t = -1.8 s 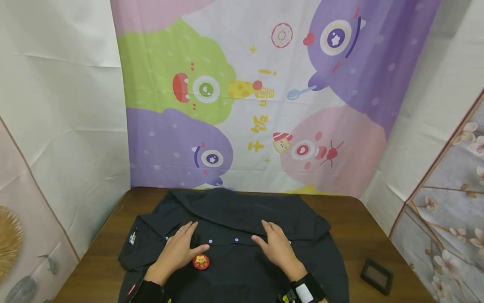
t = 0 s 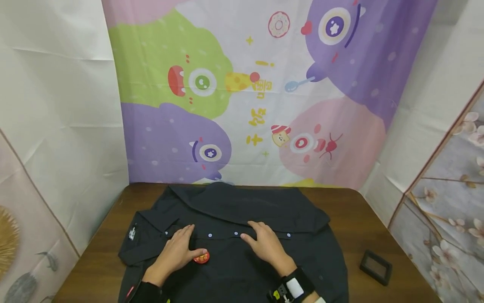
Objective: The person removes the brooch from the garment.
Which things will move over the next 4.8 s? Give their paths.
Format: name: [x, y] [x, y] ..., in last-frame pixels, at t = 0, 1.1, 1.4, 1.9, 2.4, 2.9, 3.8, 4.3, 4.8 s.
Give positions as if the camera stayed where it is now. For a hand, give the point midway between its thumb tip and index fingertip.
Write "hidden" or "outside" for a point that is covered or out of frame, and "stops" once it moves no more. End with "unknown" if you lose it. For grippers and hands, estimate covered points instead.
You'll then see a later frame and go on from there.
left hand: [201, 233] [201, 238] [201, 239] [201, 241] [201, 242] [200, 245] [199, 249] [199, 251] [197, 253]
right hand: [242, 224] [236, 227] [235, 228] [233, 229] [230, 230] unknown

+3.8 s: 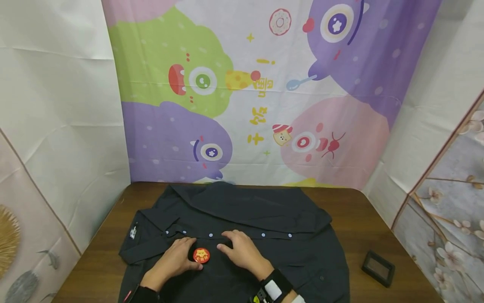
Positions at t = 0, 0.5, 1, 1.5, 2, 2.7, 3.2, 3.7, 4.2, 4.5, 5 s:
right hand: [219, 235] [216, 237] [212, 238] [209, 240] [206, 243] [203, 245] [200, 246] [199, 248] [198, 251] stops

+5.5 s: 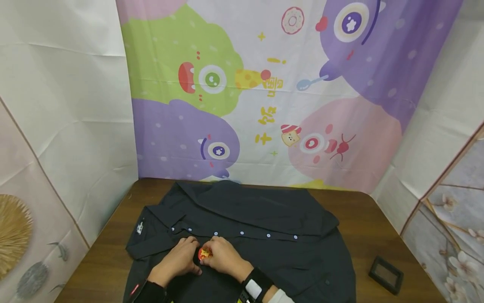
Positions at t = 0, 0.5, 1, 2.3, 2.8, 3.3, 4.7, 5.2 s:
round red brooch with yellow star: [205, 254] [205, 254] [205, 254] [208, 253] [209, 252] [211, 251] [213, 248] [213, 246]
right hand: [202, 252] [202, 251] [202, 252] [204, 250] [205, 249] [207, 249] [209, 246] [210, 244]

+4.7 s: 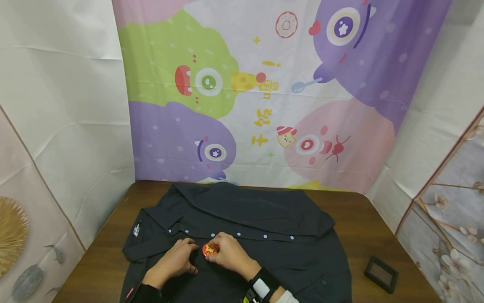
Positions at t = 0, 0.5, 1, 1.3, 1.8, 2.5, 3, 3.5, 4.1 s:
left hand: [198, 255] [198, 253] [199, 253] [200, 250] [201, 248] [204, 244] [206, 244] stops
right hand: [206, 248] [207, 245] [207, 244] [208, 243] [212, 241] [212, 240] [211, 238] stops

